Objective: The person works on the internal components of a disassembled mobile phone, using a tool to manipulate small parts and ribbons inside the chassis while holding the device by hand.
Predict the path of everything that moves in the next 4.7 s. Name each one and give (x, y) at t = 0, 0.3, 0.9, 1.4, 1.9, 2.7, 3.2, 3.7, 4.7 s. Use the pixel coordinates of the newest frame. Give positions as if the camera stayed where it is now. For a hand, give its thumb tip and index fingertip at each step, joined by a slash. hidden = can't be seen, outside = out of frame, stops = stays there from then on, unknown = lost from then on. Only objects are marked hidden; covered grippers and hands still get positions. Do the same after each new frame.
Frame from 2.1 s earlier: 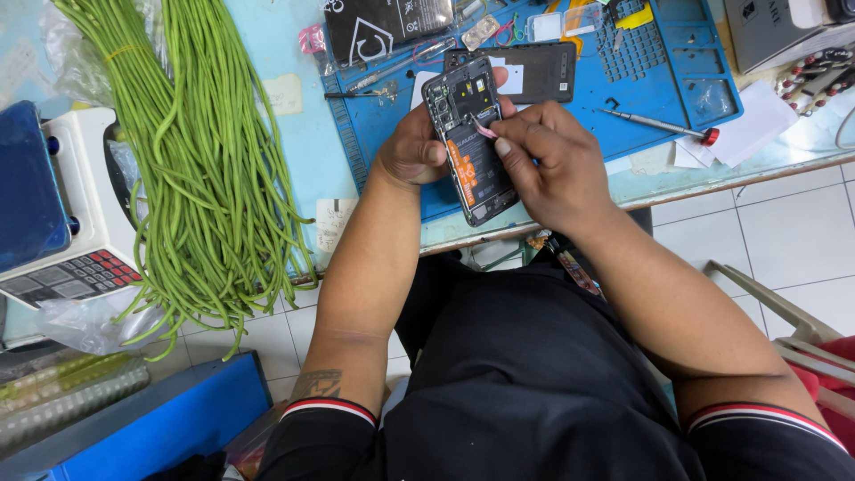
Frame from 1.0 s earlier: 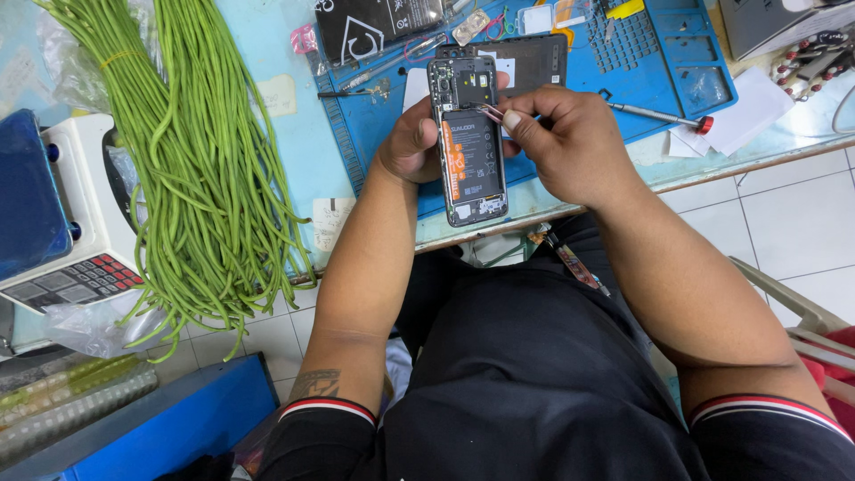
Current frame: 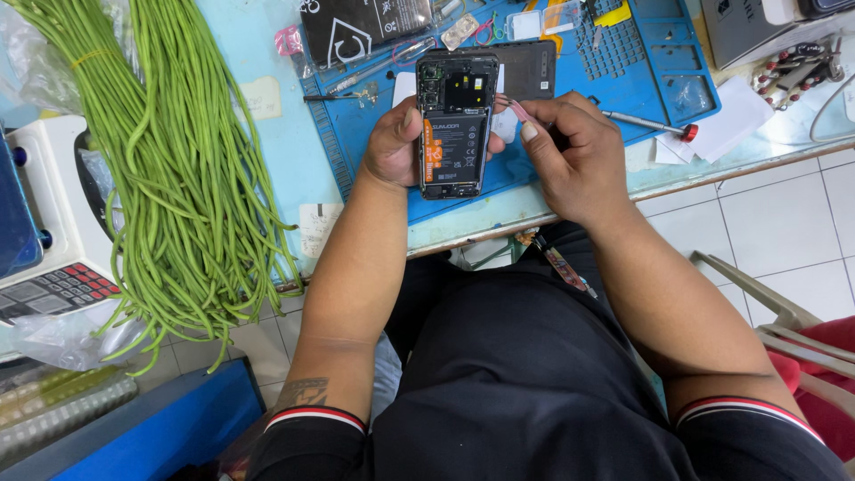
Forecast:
opened smartphone chassis: (456, 124) (457, 124) (460, 118) (461, 118) (461, 120) (460, 137) (465, 133) (488, 135) (608, 109)
pink tweezers: (520, 112) (514, 110) (510, 104) (515, 102) (514, 103) (494, 137) (590, 60) (627, 71) (627, 71)
small black motherboard cover: (466, 87) (468, 86) (471, 79) (475, 77) (472, 79) hidden hidden (489, 97) hidden
left hand: (406, 114)/(483, 92) (405, 115)/(484, 95) (461, 115)/(486, 89) (465, 112)/(479, 82) (462, 113)/(452, 48) (465, 140)/(464, 113) (465, 135)/(458, 99) (483, 130)/(488, 73) (587, 93)/(604, 26)
right hand: (524, 126)/(521, 109) (523, 126)/(514, 109) (517, 113)/(510, 100) (518, 110)/(516, 106) (511, 118)/(506, 102) (506, 153)/(502, 131) (604, 68)/(604, 59) (478, 165)/(478, 134) (599, 126)/(629, 90)

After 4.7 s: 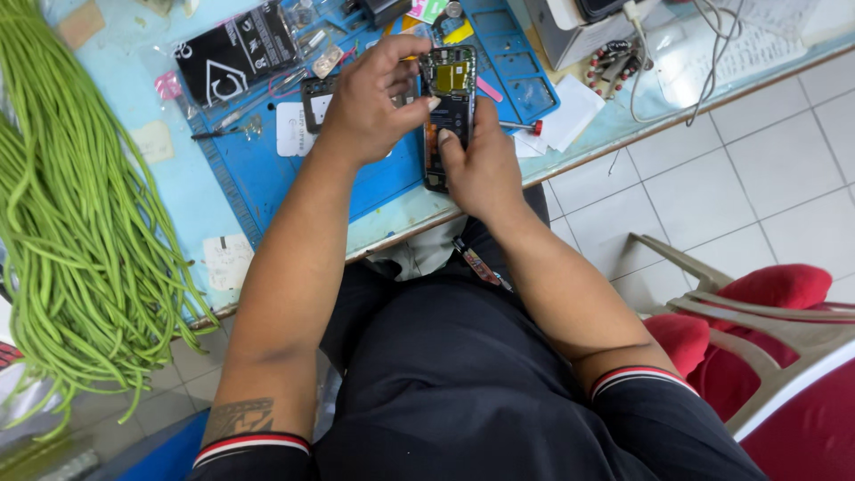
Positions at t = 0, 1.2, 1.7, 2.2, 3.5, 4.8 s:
opened smartphone chassis: (449, 118) (459, 123) (462, 125) (461, 130) (445, 139) (406, 196)
red-capped precision screwdriver: (513, 126) (513, 126) hidden hidden hidden (474, 132)
small black motherboard cover: hidden (459, 82) (466, 78) (464, 80) (452, 89) (395, 155)
left hand: (430, 106)/(425, 49) (436, 109)/(440, 52) (454, 115)/(439, 37) (444, 119)/(429, 42) (437, 114)/(419, 52) (411, 175)/(369, 107)
right hand: (445, 132)/(461, 100) (460, 150)/(457, 99) (469, 154)/(458, 99) (486, 150)/(444, 119) (461, 160)/(433, 121) (427, 156)/(431, 151)

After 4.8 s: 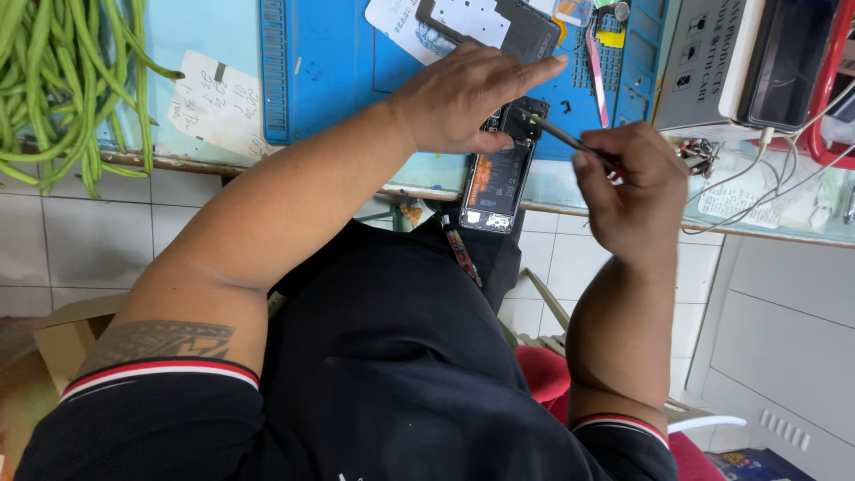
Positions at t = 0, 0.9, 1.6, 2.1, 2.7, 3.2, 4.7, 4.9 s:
red-capped precision screwdriver: (572, 142) (549, 122) (508, 101) (508, 105) (504, 106) (512, 105) (517, 189) (515, 187)
left hand: (504, 143)/(563, 59) (507, 140)/(563, 60) (512, 144)/(531, 86) (509, 142)/(519, 94) (506, 135)/(548, 50) (503, 135)/(525, 84) (508, 136)/(556, 50) (508, 135)/(554, 44)
right hand: (582, 152)/(590, 150) (539, 124)/(550, 121) (514, 87)/(540, 75) (511, 123)/(522, 80) (498, 113)/(517, 80) (504, 103)/(523, 62) (525, 195)/(533, 195) (517, 195)/(526, 194)

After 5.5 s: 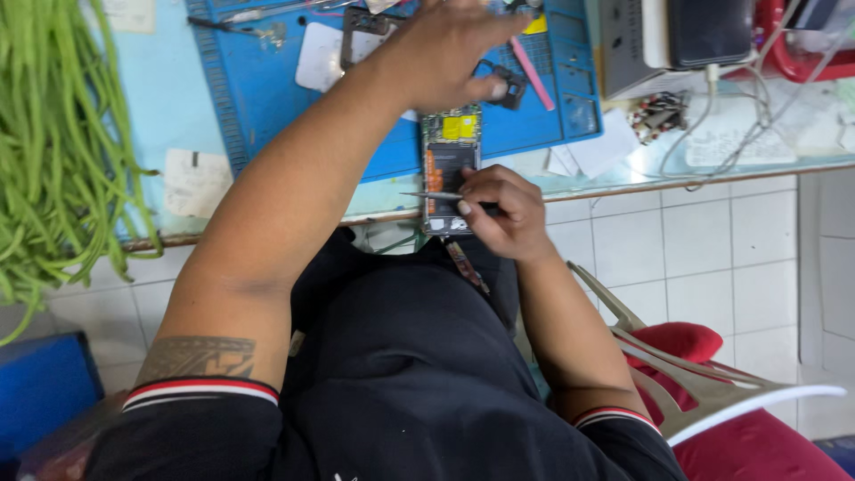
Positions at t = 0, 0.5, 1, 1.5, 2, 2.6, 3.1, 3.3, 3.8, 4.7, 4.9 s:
opened smartphone chassis: (450, 168) (450, 168) (442, 172) (438, 159) (361, 116) (350, 111) (336, 113) (338, 113) (334, 117) (311, 123) (311, 123)
red-capped precision screwdriver: (452, 196) (543, 130) (525, 87) (529, 73) stops
small black motherboard cover: (504, 88) (486, 82) stops
left hand: (493, 90)/(518, 26) (426, 202)/(415, 170) (430, 189)/(391, 177) (425, 192)/(410, 177) (357, 131)/(371, 102) (337, 117)/(357, 87) (268, 84)/(357, 88) (263, 83)/(356, 87) (260, 90)/(365, 88) (274, 110)/(367, 98) (261, 111)/(363, 97)
right hand: (462, 202)/(469, 199) (558, 146)/(565, 144) (547, 122)/(552, 120) (442, 183)/(468, 144) (386, 134)/(397, 99) (379, 140)/(380, 96) (375, 145)/(371, 104) (375, 147)/(372, 104) (431, 116)/(397, 113) (365, 124)/(337, 103) (386, 85)/(350, 84)

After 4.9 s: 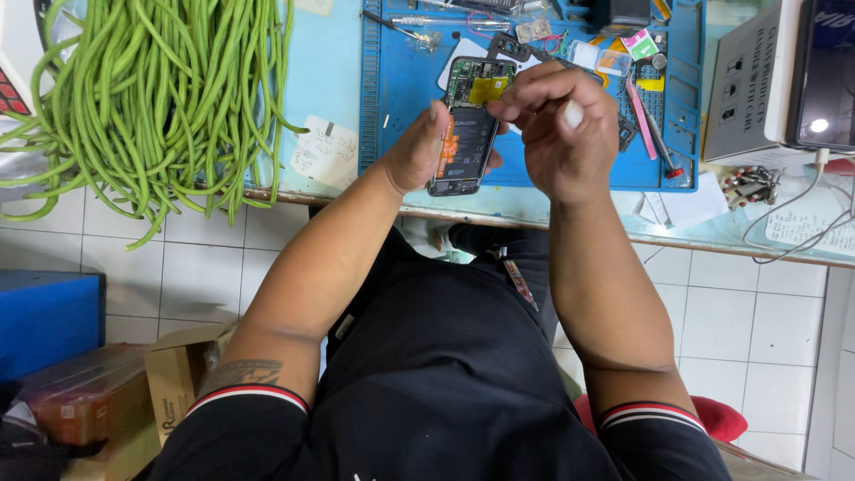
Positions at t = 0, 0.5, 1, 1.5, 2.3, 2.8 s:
left hand: (430, 107)/(500, 115) (417, 112)/(498, 115) (440, 160)/(488, 85) (464, 179)/(481, 78) (442, 139)/(490, 105) (419, 106)/(489, 108)
right hand: (577, 109)/(529, 101) (494, 119)/(501, 116) (489, 119)/(497, 117) (489, 121)/(493, 113) (482, 119)/(499, 118) (507, 112)/(504, 115)

